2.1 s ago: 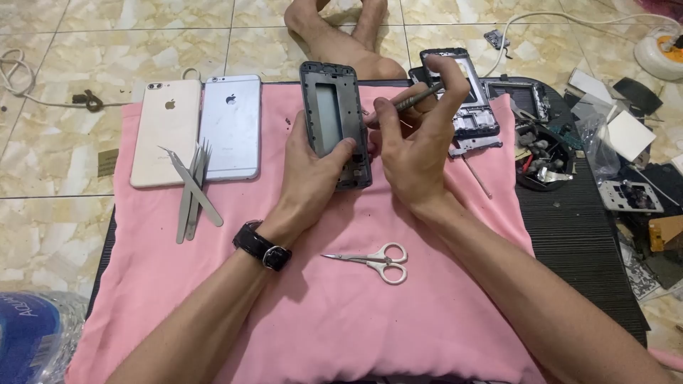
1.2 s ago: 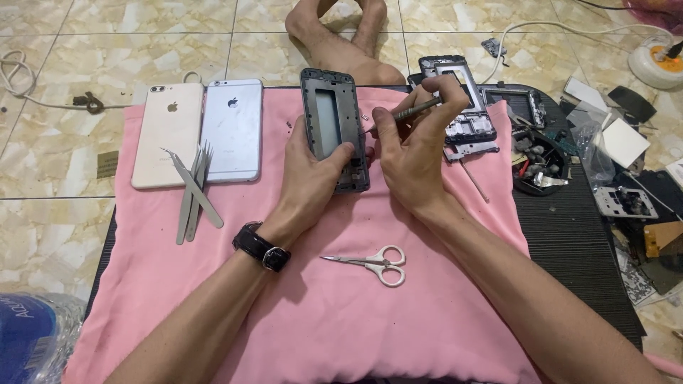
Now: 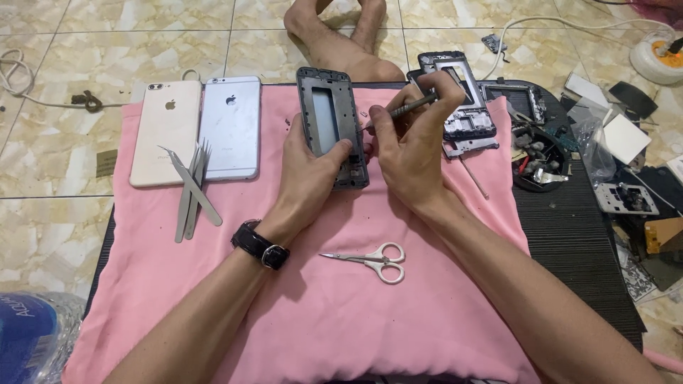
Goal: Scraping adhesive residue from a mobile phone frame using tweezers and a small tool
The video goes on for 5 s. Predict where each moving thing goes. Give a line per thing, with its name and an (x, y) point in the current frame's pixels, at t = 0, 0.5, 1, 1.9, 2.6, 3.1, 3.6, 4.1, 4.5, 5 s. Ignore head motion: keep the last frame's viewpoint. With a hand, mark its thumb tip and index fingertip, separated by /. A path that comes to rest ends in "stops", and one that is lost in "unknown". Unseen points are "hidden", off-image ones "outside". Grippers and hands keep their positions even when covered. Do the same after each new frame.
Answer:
right hand: (378, 110)/(416, 84) (373, 116)/(414, 82) (379, 104)/(424, 80) (376, 117)/(418, 85) (382, 114)/(422, 88) (378, 107)/(423, 84) (380, 126)/(417, 96) (381, 118)/(420, 96) (371, 122)/(408, 100) (383, 111)/(429, 93)

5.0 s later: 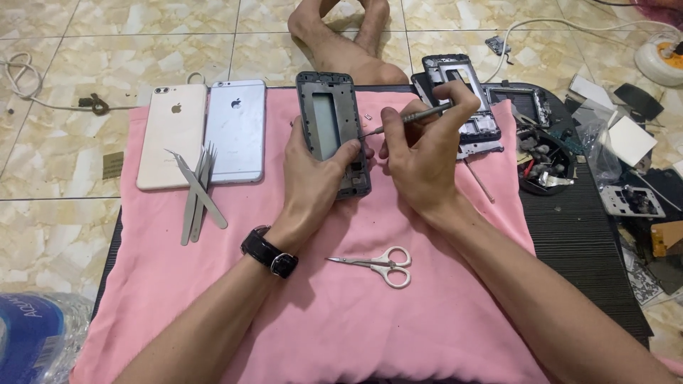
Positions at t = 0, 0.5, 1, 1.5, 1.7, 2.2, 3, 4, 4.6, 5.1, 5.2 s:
small precision screwdriver: (410, 117) (403, 122) (400, 125) (403, 125) (398, 127) (402, 123) (407, 118) (397, 121) (399, 97) (386, 103) (385, 104)
right hand: (386, 114)/(432, 97) (382, 133)/(417, 107) (380, 132)/(415, 107) (380, 124)/(418, 106) (383, 142)/(412, 104) (392, 140)/(419, 98) (380, 114)/(425, 94) (378, 134)/(409, 102) (375, 101)/(419, 50) (369, 117)/(405, 59) (373, 120)/(405, 60)

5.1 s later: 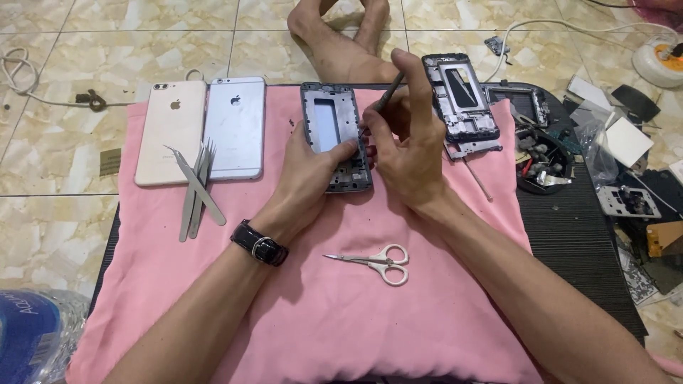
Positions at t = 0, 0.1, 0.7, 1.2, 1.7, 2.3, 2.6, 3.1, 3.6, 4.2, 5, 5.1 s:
small precision screwdriver: (384, 99) (384, 100) (387, 102) (386, 102) (389, 101) (403, 96) (400, 98) (403, 96) (403, 96) (393, 100) (390, 101) (387, 104)
right hand: (368, 114)/(403, 55) (372, 117)/(403, 56) (367, 121)/(407, 56) (373, 121)/(406, 56) (376, 118)/(413, 53) (387, 105)/(441, 49) (385, 107)/(434, 49) (391, 103)/(443, 49) (391, 104)/(440, 48) (386, 112)/(422, 52) (373, 118)/(409, 56) (371, 123)/(404, 61)

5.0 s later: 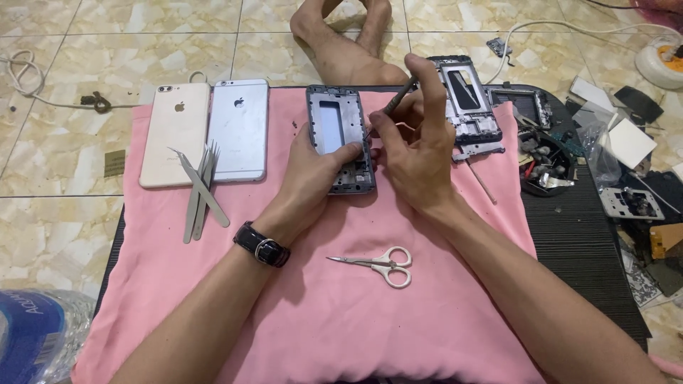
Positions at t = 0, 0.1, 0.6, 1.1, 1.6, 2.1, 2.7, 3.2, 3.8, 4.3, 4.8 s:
gray metal phone midframe: (345, 138) (344, 137) (345, 139) (346, 137) (346, 137) (345, 136) (345, 133) (349, 143) (346, 101) hidden hidden
blue phone back housing: (338, 139) (338, 138) (339, 140) (339, 139) (340, 139) (339, 137) (339, 134) (346, 137) (345, 92) (305, 141) (301, 139)
small precision screwdriver: (393, 103) (389, 106) (396, 104) (391, 102) (389, 104) (391, 104) (406, 98) (413, 95) (427, 108) hidden hidden
left hand: (354, 148)/(344, 124) (354, 145)/(344, 125) (355, 150)/(346, 125) (353, 150)/(344, 125) (356, 149)/(348, 124) (356, 146)/(347, 124) (349, 142)/(345, 117) (340, 148)/(354, 128) (272, 94)/(316, 97) (284, 104)/(334, 105) (292, 105)/(332, 99)
right hand: (375, 120)/(411, 59) (373, 125)/(406, 64) (377, 122)/(422, 51) (373, 123)/(412, 55) (373, 125)/(406, 61) (375, 122)/(415, 60) (389, 114)/(440, 49) (392, 99)/(393, 95) (394, 118)/(410, 102) (351, 169)/(355, 169) (347, 168)/(364, 181)

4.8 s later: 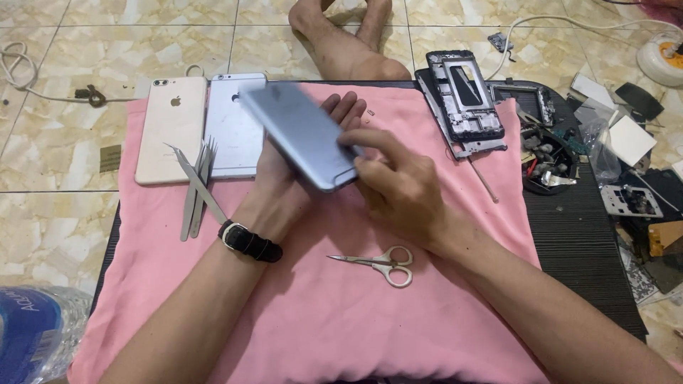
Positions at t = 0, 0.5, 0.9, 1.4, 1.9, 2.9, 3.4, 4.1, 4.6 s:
gray metal phone midframe: hidden hidden hidden (350, 114) (348, 113) (372, 111) (360, 113) (340, 117) (343, 116)
blue phone back housing: (301, 135) (300, 141) (305, 144) (356, 110) (354, 108) (374, 107) (362, 108) (347, 115) (350, 121)
left hand: (292, 100)/(332, 94) (291, 106)/(332, 96) (298, 111)/(329, 107) (345, 123)/(357, 125) (348, 128)/(348, 131) (352, 136)/(350, 140) (326, 110)/(304, 99) (304, 114)/(279, 83) (296, 99)/(293, 80)
right hand: (348, 165)/(365, 178) (342, 179)/(369, 182) (346, 182)/(349, 161) (370, 136)/(370, 125) (359, 136)/(369, 116) (387, 119)/(392, 110) (388, 112)/(393, 122) (346, 156)/(367, 141) (338, 157)/(369, 144)

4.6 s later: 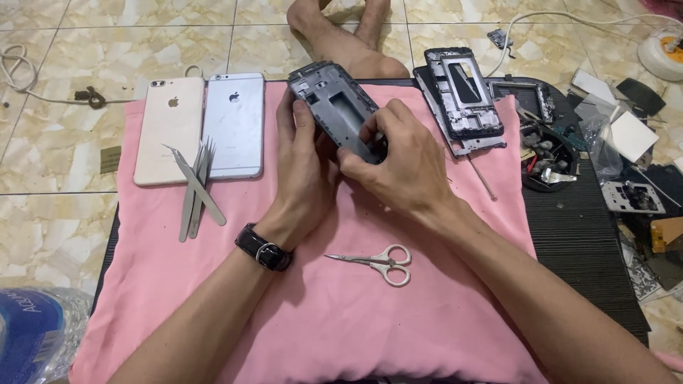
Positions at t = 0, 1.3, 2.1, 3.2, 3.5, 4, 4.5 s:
gray metal phone midframe: (340, 115) (359, 103) (353, 106) (357, 89) (360, 87) (355, 88) (352, 85)
blue phone back housing: (347, 121) (360, 149) stops
left hand: (292, 98)/(289, 79) (339, 127)/(346, 129) (333, 129)/(339, 127) (339, 122)/(340, 114) (335, 118)/(338, 108) (339, 117)/(341, 110) (338, 114)/(341, 105)
right hand: (336, 157)/(366, 143) (351, 142)/(383, 130) (362, 128)/(393, 91) (383, 108)/(387, 98) (388, 105)/(393, 96) (381, 110)/(387, 100) (380, 112)/(385, 102)

